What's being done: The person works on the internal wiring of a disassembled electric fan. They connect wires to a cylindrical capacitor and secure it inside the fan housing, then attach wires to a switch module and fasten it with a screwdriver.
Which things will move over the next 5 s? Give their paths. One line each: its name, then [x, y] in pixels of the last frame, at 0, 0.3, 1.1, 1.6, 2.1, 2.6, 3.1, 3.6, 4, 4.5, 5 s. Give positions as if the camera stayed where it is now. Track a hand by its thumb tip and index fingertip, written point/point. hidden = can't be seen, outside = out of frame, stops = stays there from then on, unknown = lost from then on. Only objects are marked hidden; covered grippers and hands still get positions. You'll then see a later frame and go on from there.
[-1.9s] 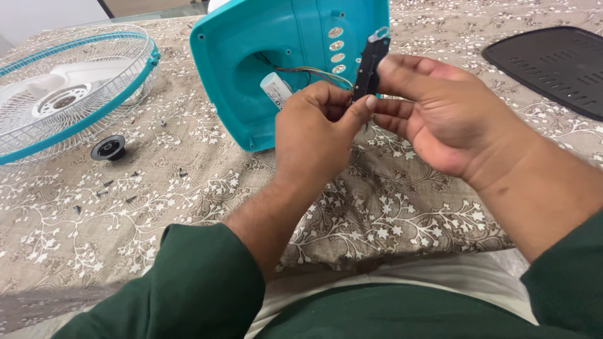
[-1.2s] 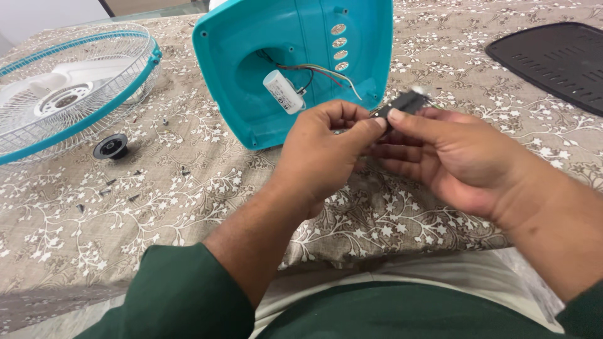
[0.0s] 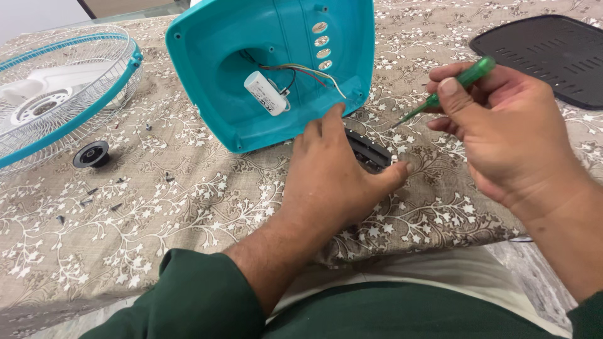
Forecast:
black push-button switch module: [368, 151] [368, 149] [369, 150] [368, 150] [371, 152] [372, 153] [365, 143] [332, 138] [330, 138] [329, 137] [333, 142]
green-handled screwdriver: [448, 90] [431, 93] [406, 86] [420, 98] [408, 119] [407, 118] [399, 107] [373, 112] stops
left hand: [409, 174]/[329, 103] [407, 175]/[333, 110] [404, 173]/[336, 117] [404, 174]/[340, 117] [404, 187]/[351, 108] [398, 190]/[354, 109] [385, 189]/[358, 96] [332, 179]/[333, 98] [330, 183]/[332, 97] [330, 180]/[332, 95] [334, 186]/[336, 99]
right hand: [447, 88]/[440, 82] [417, 92]/[417, 85] [392, 89]/[392, 89] [432, 74]/[422, 85] [386, 132]/[390, 143] [387, 135]/[388, 144] [381, 128]/[383, 135] [354, 132]/[356, 137] stops

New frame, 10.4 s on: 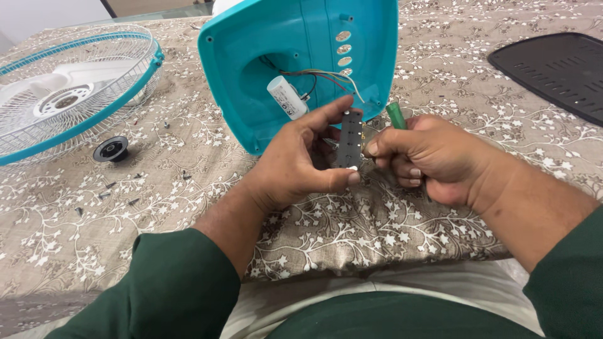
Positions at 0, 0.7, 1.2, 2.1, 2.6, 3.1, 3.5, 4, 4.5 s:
left hand: [354, 180]/[350, 100] [357, 185]/[357, 105] [349, 178]/[360, 106] stops

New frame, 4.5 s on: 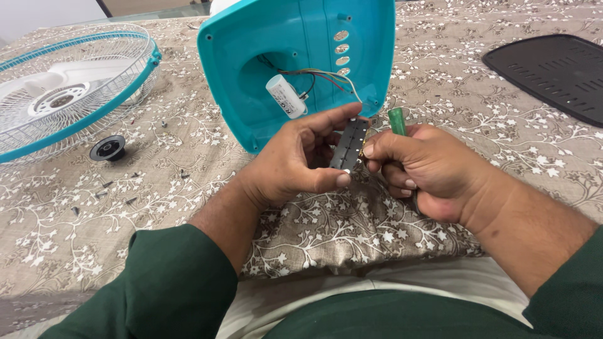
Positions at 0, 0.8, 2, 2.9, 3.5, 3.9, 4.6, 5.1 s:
green-handled screwdriver: [399, 124] [400, 123] [402, 121] [401, 121] [408, 117] [410, 116] [405, 121] [406, 119]
right hand: [372, 149]/[377, 161] [375, 147]/[378, 160] [376, 144]/[378, 153] [377, 146]/[378, 158] [381, 140]/[386, 150] [382, 139]/[389, 147] [379, 144]/[381, 150] [380, 142]/[383, 150]

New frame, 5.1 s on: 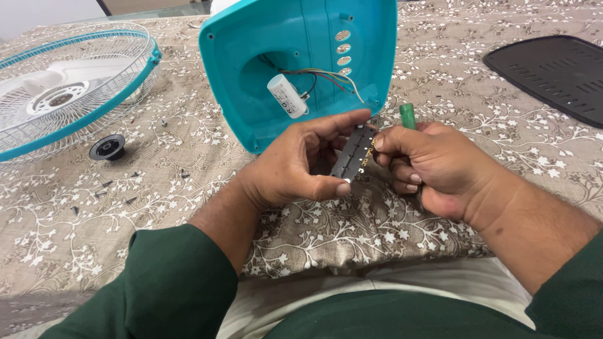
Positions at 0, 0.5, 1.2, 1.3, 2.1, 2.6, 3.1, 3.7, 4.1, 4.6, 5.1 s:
black push-button switch module: [355, 153] [354, 152] [355, 152] [355, 153] [355, 152] [354, 151] [355, 152] [356, 152] [383, 118] [396, 73] [425, 71]
green-handled screwdriver: [409, 120] [410, 124] [406, 126] [404, 126] [399, 132] [403, 129] [410, 120] [427, 110] [442, 85] [470, 65] [468, 79]
left hand: [346, 192]/[370, 116] [348, 193]/[365, 111] [349, 194]/[367, 114] [349, 194]/[367, 115] [349, 193]/[367, 113] [348, 192]/[366, 112] [348, 193]/[366, 112] [349, 197]/[366, 100] [369, 162]/[372, 36] [376, 109]/[367, 92] [343, 94]/[335, 47]
right hand: [382, 143]/[385, 151] [380, 147]/[387, 162] [382, 152]/[382, 161] [380, 152]/[382, 160] [371, 159]/[380, 166] [375, 154]/[385, 165] [383, 144]/[386, 153] [398, 136]/[394, 120] [402, 104]/[402, 97] [420, 74]/[420, 55] [414, 92]/[426, 86]

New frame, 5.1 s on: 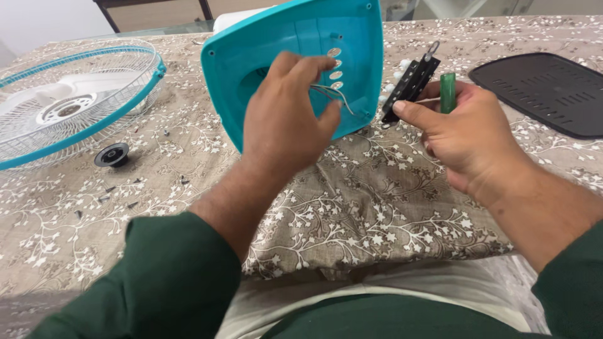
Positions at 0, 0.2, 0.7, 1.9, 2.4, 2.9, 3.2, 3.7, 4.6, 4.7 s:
black push-button switch module: [409, 88] [393, 81] [340, 73] [339, 71] [339, 74] [338, 74] [341, 76] [344, 72] stops
green-handled screwdriver: [448, 95] [430, 86] [369, 71] [367, 66] [366, 69] [364, 69] [366, 67] [366, 70] stops
bundle of colored wires: [328, 90] [328, 90] [306, 117] [287, 116] [289, 113] stops
left hand: [334, 109]/[326, 66] [319, 113]/[326, 57] [311, 116]/[316, 97] [308, 122]/[304, 102] [298, 116]/[304, 97] [296, 99]/[311, 71] [326, 50]/[315, 21] [335, 49]/[331, 41] [336, 42]/[315, 22] [336, 45]/[311, 27]
right hand: [399, 107]/[411, 102] [387, 103]/[390, 88] [343, 94]/[351, 85] [342, 89]/[360, 79] [341, 92]/[356, 84] [341, 90]/[357, 84] [341, 88]/[355, 79] stops

